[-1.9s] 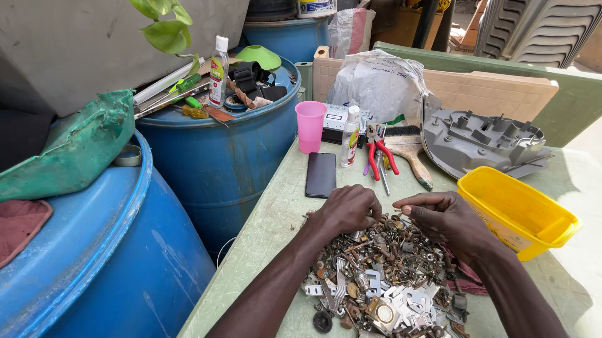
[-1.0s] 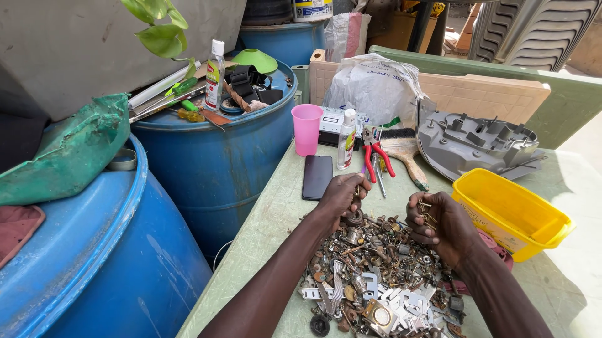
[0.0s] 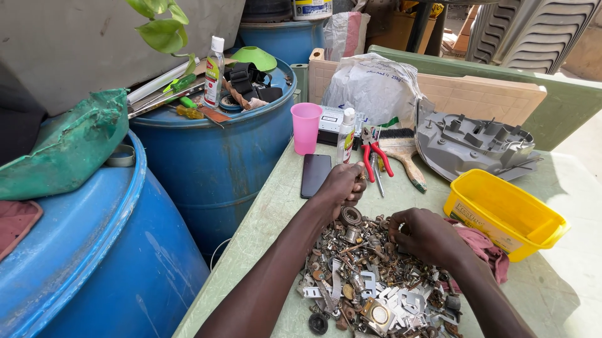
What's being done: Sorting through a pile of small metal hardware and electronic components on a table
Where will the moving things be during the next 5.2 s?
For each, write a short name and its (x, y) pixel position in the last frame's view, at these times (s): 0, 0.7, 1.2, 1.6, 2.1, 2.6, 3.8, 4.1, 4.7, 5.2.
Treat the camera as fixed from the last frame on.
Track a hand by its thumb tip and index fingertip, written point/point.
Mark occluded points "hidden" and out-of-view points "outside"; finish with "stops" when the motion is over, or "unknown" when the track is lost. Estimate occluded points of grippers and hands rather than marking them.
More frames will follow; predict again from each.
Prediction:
handful of small brass pins and clips: hidden hidden (432, 204) (433, 210) hidden hidden hidden (461, 278) hidden hidden
handful of small brass and copper scraps: (360, 178) (354, 181) (351, 182) (349, 183) (346, 184) (350, 180) hidden hidden hidden hidden
left hand: (360, 165)/(362, 175) (359, 172)/(368, 171) (372, 229)/(376, 230) (374, 229)/(377, 230) (354, 171)/(353, 176) (361, 168)/(359, 176) (382, 242)/(385, 255) (418, 293)/(415, 295) (401, 295)/(414, 299) (413, 327)/(425, 330)
right hand: (393, 236)/(394, 239) (393, 239)/(390, 239) (434, 191)/(424, 195) (418, 188)/(420, 194) (410, 212)/(406, 220) (402, 228)/(403, 232) (409, 276)/(407, 280) (464, 268)/(455, 259) (434, 310)/(452, 328) (443, 329)/(440, 334)

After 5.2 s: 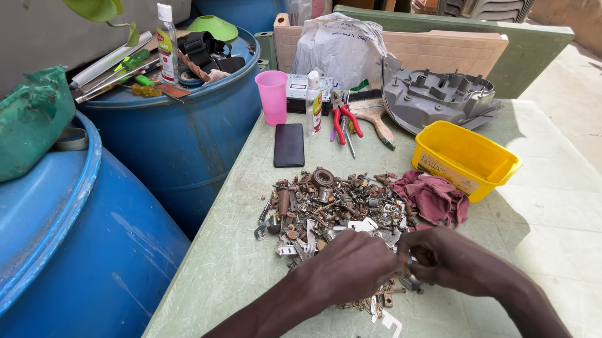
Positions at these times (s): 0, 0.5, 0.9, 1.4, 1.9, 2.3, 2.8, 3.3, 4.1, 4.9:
handful of small brass pins and clips: hidden (420, 237) (426, 236) (434, 235) (442, 234) hidden hidden hidden (429, 234) (416, 255)
handful of small brass and copper scraps: hidden hidden (327, 200) (327, 198) (327, 197) (327, 195) (324, 208) hidden hidden (309, 217)
left hand: (380, 269)/(392, 270) (403, 273)/(411, 272) (335, 184)/(341, 191) (371, 201)/(370, 218) (379, 261)/(382, 274) (334, 183)/(334, 190) (342, 190)/(350, 198) (341, 182)/(345, 207) (358, 308)/(357, 296) (319, 196)/(323, 203)
right hand: (408, 267)/(406, 272) (420, 233)/(413, 236) (408, 234)/(431, 256) (405, 262)/(402, 268) (431, 202)/(428, 225) (389, 263)/(373, 267) (360, 284)/(336, 283) (342, 295)/(343, 295) (429, 213)/(408, 216) (364, 296)/(370, 304)

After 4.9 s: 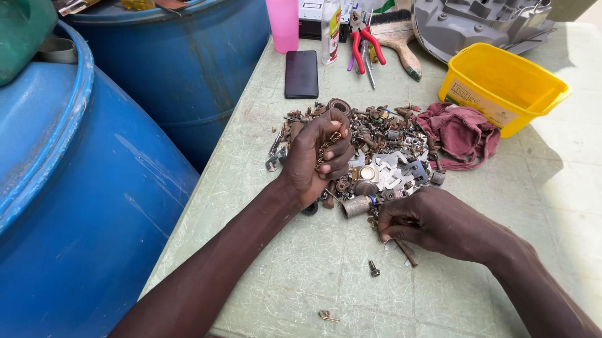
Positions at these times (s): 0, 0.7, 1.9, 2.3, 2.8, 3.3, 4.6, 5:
handful of small brass pins and clips: (440, 192) (425, 211) (450, 208) (434, 217) (493, 174) hidden hidden hidden
left hand: (338, 126)/(342, 135) (381, 169)/(399, 171) (384, 221)/(384, 236) (389, 227)/(387, 227) (385, 171)/(391, 186) (384, 162)/(390, 171) (419, 125)/(420, 141) (395, 126)/(406, 128)
right hand: (380, 231)/(385, 240) (386, 228)/(379, 226) (415, 212)/(412, 219) (401, 221)/(393, 223) (496, 129)/(474, 155) (442, 203)/(447, 212) (398, 209)/(392, 202) (415, 182)/(415, 192)

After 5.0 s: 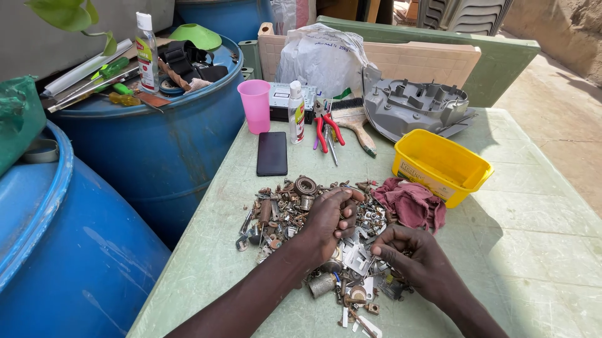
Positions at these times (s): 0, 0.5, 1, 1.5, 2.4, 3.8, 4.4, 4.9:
handful of small brass pins and clips: hidden (388, 274) (486, 151) hidden hidden hidden hidden hidden
pile of small metal hardware: (334, 239) (334, 239) (334, 239) (334, 239) (334, 239) (320, 247) (320, 242) (312, 249)
left hand: (351, 196)/(361, 198) (386, 214)/(402, 221) (327, 148)/(344, 140) (342, 160)/(352, 147) (348, 226)/(355, 224) (304, 223)/(313, 228) (288, 207)/(301, 201) (293, 218)/(301, 185)
right hand: (372, 248)/(374, 257) (390, 232)/(382, 250) (491, 114)/(478, 143) (412, 183)/(403, 182) (409, 199)/(418, 220) (368, 242)/(365, 231) (354, 255)/(346, 237) (301, 242)/(297, 214)

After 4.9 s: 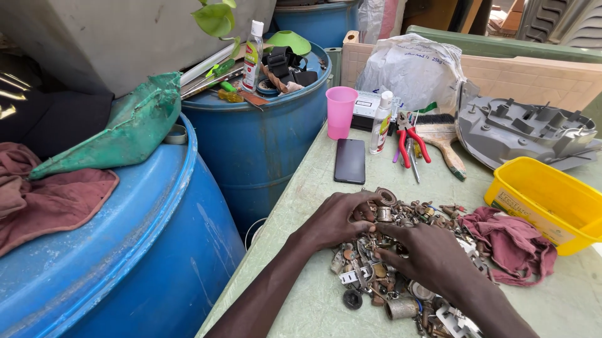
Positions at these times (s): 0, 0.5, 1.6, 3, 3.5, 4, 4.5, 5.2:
left hand: (372, 228)/(384, 196) (360, 230)/(367, 231) (341, 203)/(357, 205) (354, 214)/(357, 211) (333, 180)/(335, 177) (319, 170)/(328, 176) (343, 198)/(346, 198) (349, 185)/(352, 186)
right hand: (377, 253)/(375, 224) (412, 247)/(411, 236) (395, 225)/(388, 231) (400, 216)/(397, 234) (359, 197)/(348, 197) (350, 211)/(346, 208) (373, 180)/(368, 176) (387, 219)/(387, 210)

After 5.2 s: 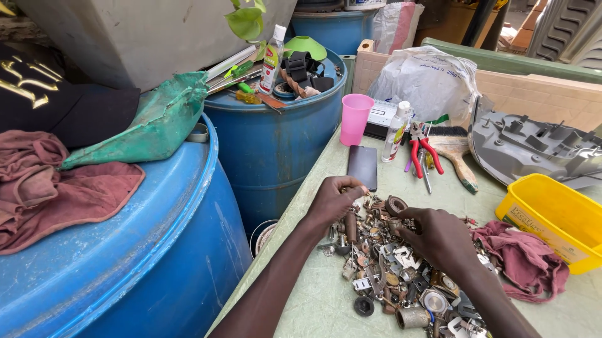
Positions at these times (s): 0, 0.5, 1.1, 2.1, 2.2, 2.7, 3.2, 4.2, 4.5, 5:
left hand: (364, 192)/(367, 192) (356, 186)/(359, 193) (385, 203)/(390, 208) (382, 189)/(394, 206) (380, 189)/(391, 206) (364, 194)/(370, 191) (374, 220)/(382, 221) (371, 222)/(380, 213) (416, 257)/(419, 239) (393, 231)/(380, 231)
right hand: (400, 228)/(399, 219) (405, 223)/(409, 212) (396, 217)/(394, 214) (402, 210)/(402, 206) (404, 208)/(401, 204) (430, 204)/(420, 195) (440, 223)/(419, 216) (424, 248)/(426, 247) (424, 218)/(432, 215) (448, 232)/(444, 235)

